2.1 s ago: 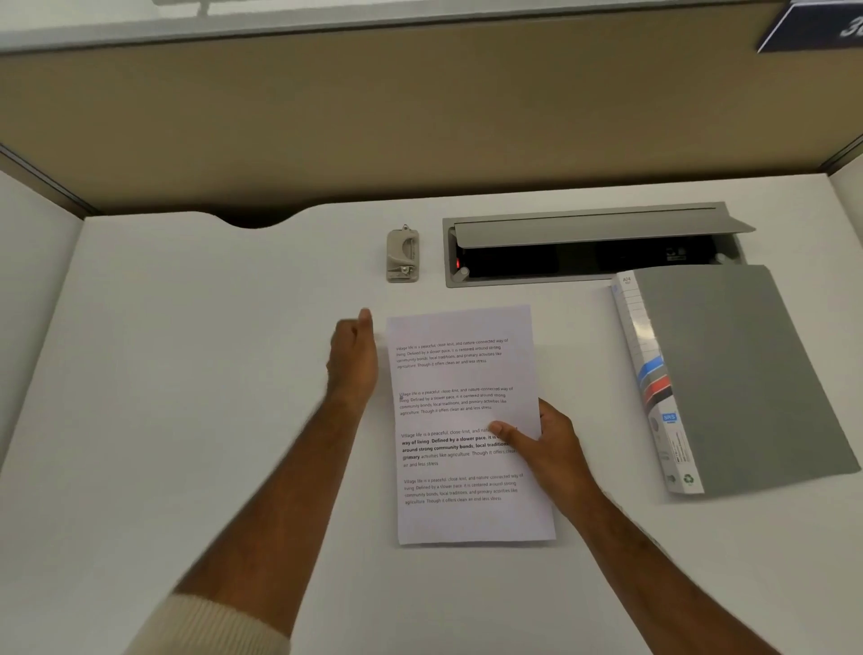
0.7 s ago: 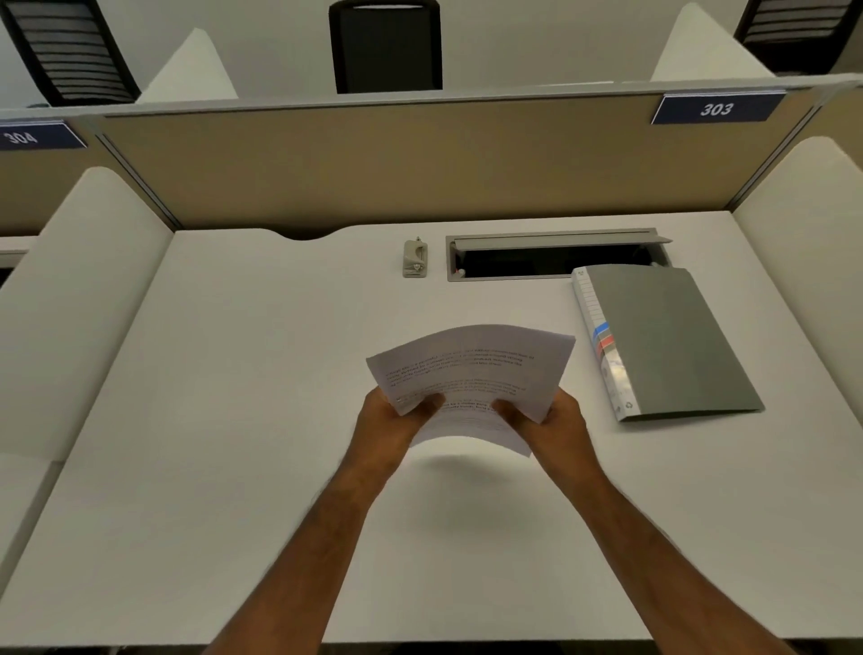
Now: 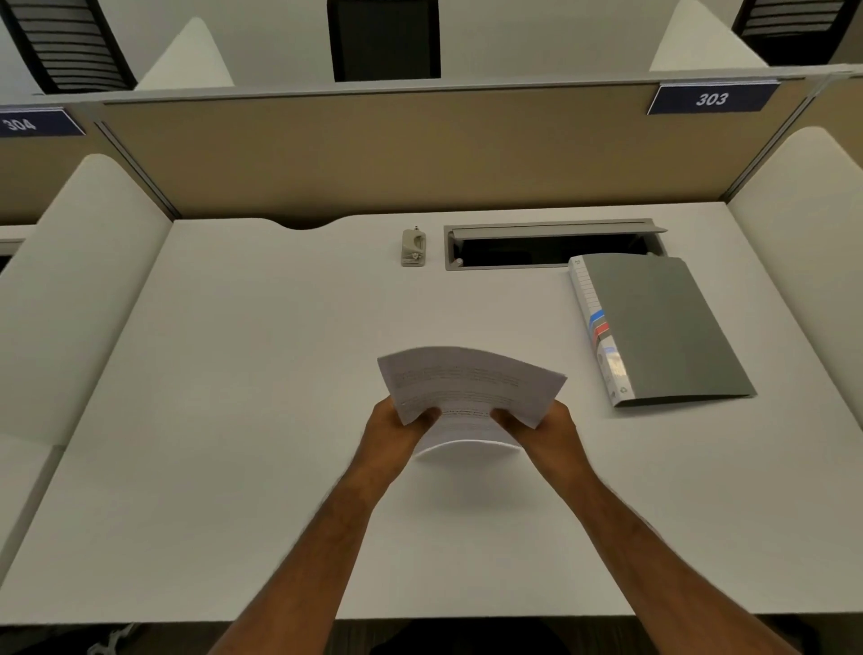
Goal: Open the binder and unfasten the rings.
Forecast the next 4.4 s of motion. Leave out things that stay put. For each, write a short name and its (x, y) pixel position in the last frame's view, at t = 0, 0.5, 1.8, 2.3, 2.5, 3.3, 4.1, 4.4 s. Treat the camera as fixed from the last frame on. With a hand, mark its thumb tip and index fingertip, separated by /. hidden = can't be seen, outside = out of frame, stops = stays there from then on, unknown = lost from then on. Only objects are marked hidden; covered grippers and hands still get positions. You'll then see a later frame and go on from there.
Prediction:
stack of printed paper sheets: (468, 398) (422, 417) (256, 419) (254, 425) (260, 429) (242, 426) stops
left hand: (435, 408)/(434, 388) (388, 425)/(378, 407) (223, 417)/(212, 405) (219, 421)/(199, 410) (217, 424)/(192, 411) (328, 428)/(310, 404) (488, 439)/(470, 397) (523, 437)/(505, 394)
right hand: (496, 413)/(502, 392) (439, 425)/(453, 401) (278, 458)/(303, 424) (276, 466)/(294, 428) (286, 470)/(312, 426) (384, 446)/(412, 408) (531, 448)/(554, 413) (588, 445)/(606, 424)

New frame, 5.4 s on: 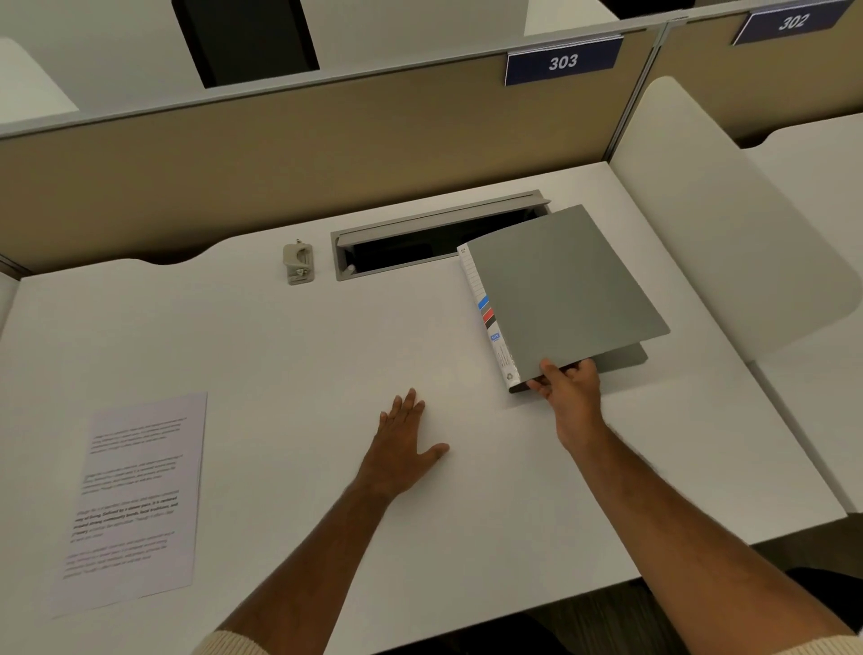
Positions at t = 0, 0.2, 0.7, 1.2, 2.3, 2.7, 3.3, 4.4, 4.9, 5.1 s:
gray ring binder: (560, 297) (557, 296) (514, 313) (462, 360) (338, 415) (345, 412) (352, 413) stops
left hand: (444, 439)/(416, 396) (440, 427)/(415, 392) (421, 398)/(407, 375) (370, 391)/(362, 369) (166, 421)/(169, 393) (192, 473)/(154, 423) (310, 439)/(294, 423) (371, 437)/(369, 424) (369, 441)/(361, 431) (367, 441)/(362, 430)
right hand: (544, 363)/(556, 350) (536, 365)/(552, 345) (484, 397)/(493, 377) (412, 451)/(423, 429) (294, 515)/(314, 480) (371, 443)/(369, 432) (371, 437)/(363, 412) (377, 438)/(374, 430) stops

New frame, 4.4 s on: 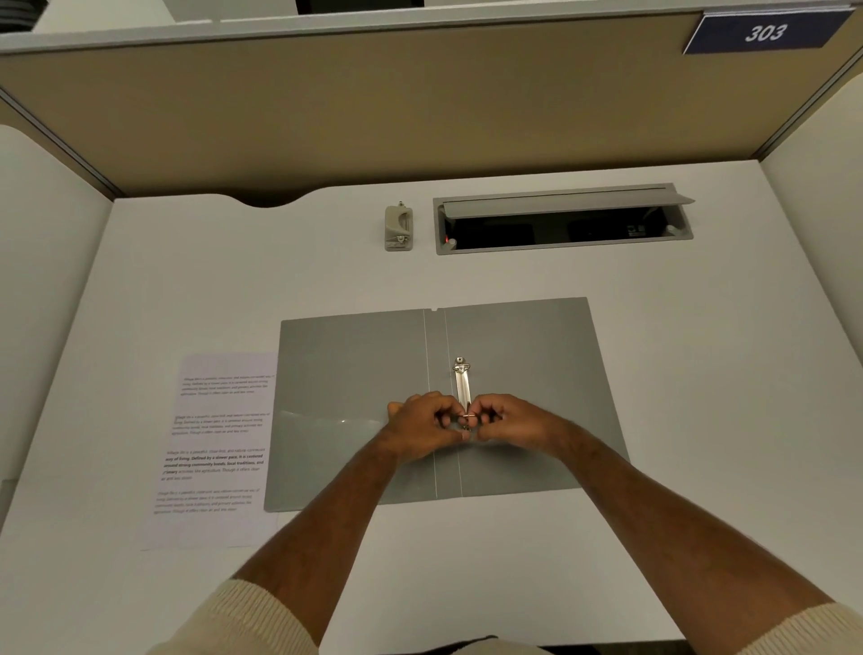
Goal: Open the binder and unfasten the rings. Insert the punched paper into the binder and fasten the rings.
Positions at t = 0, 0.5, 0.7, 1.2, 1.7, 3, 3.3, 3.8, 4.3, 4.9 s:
stack of printed paper sheets: (218, 446) (218, 446) (218, 446) (218, 446) (218, 446) (218, 446) (224, 442) (233, 436) (232, 431) (170, 395)
left hand: (473, 437)/(465, 419) (465, 438)/(457, 426) (463, 438)/(458, 425) (461, 438)/(458, 421) (443, 445)/(449, 418) (194, 490)/(141, 492) (212, 500)/(137, 498) (214, 491)/(160, 492) (180, 470)/(161, 482) (99, 449)/(76, 478)
right hand: (475, 437)/(474, 429) (470, 438)/(478, 428) (469, 441)/(477, 429) (472, 436)/(475, 428) (471, 445)/(465, 413) (253, 548)/(246, 484) (234, 563)/(221, 500) (244, 544)/(217, 501) (248, 539)/(220, 499) (258, 475)/(253, 424)

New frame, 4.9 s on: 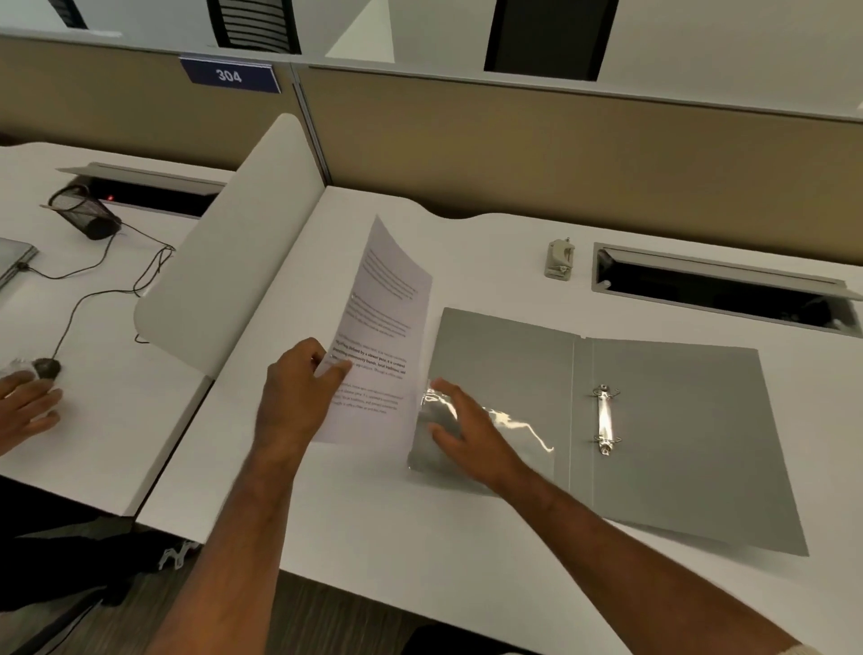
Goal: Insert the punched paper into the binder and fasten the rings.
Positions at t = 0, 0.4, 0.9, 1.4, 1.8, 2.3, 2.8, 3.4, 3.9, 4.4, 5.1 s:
stack of printed paper sheets: (376, 340) (500, 342) (610, 383) (664, 424) (681, 428) (676, 419) (683, 417) (680, 415) (681, 415) (689, 414) (689, 415)
left hand: (345, 360)/(325, 376) (470, 359)/(450, 366) (589, 405)/(575, 395) (619, 443)/(600, 429) (621, 457)/(616, 435) (616, 448)/(615, 433) (620, 449)/(615, 434) (613, 447)/(607, 431) (608, 442)/(609, 436) (619, 435)/(618, 425) (616, 435)/(616, 432)
right hand: (433, 427)/(436, 384) (524, 386)/(530, 369) (660, 417)/(663, 406) (724, 448)/(726, 443) (738, 450)/(743, 445) (733, 439)/(738, 436) (742, 435)/(748, 432) (737, 432)/(745, 429) (736, 434)/(744, 430) (749, 434)/(758, 432) (748, 434)/(756, 431)

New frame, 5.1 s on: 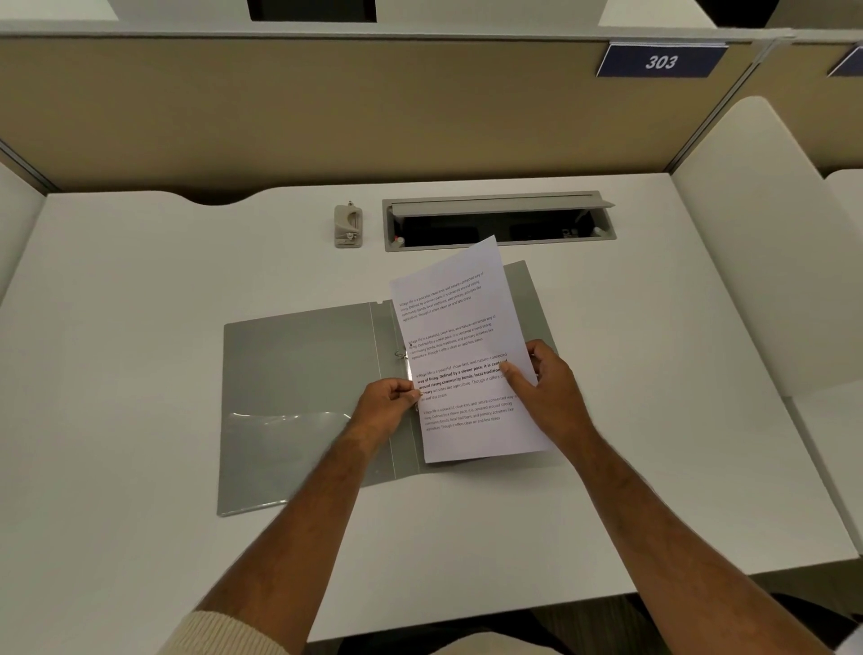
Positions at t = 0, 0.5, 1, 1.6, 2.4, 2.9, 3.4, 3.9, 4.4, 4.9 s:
stack of printed paper sheets: (469, 355) (475, 354) (469, 355) (471, 358) (476, 362) (473, 369) (469, 372) (470, 379) stops
left hand: (415, 394)/(417, 390) (400, 358)/(395, 347) (411, 345)/(411, 346) (409, 343)/(411, 346) (416, 342)/(416, 349) (410, 342)/(417, 351) (421, 395)/(397, 349) (421, 400)/(400, 338) stops
right hand: (504, 363)/(514, 356) (507, 361)/(518, 356) (505, 359)/(514, 354) (509, 357)/(518, 353) (514, 362)/(521, 358) (514, 370)/(522, 366) (479, 395)/(489, 365) (433, 401)/(431, 347) (432, 396)/(429, 344) (427, 394)/(425, 342)

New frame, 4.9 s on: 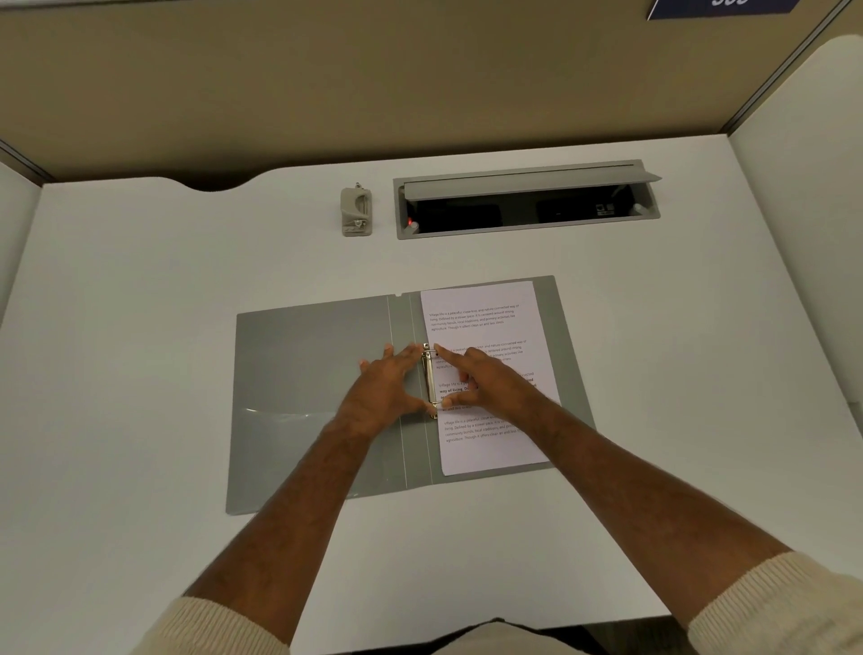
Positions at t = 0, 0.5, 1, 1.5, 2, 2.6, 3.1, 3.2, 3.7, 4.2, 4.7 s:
stack of printed paper sheets: (491, 373) (491, 373) (491, 373) (483, 402) (471, 404) (475, 403) (445, 396) (443, 397) (447, 412) (446, 413) (429, 413)
left hand: (437, 407)/(416, 342) (442, 417)/(421, 349) (443, 446)/(419, 376) (442, 453)/(414, 384) (440, 453)/(416, 384) (419, 440)/(405, 380) (443, 404)/(444, 409) (430, 411)/(434, 411) (430, 419)/(431, 419) (437, 415)/(420, 431) (370, 396)/(354, 410)
right hand: (443, 402)/(441, 344) (461, 415)/(464, 377) (537, 439)/(562, 410) (529, 435)/(553, 423) (505, 424)/(519, 445) (495, 428)/(516, 411) (443, 451)/(458, 421) (434, 462)/(450, 432) (426, 466)/(459, 400) (431, 460)/(465, 397) (457, 438)/(483, 396)

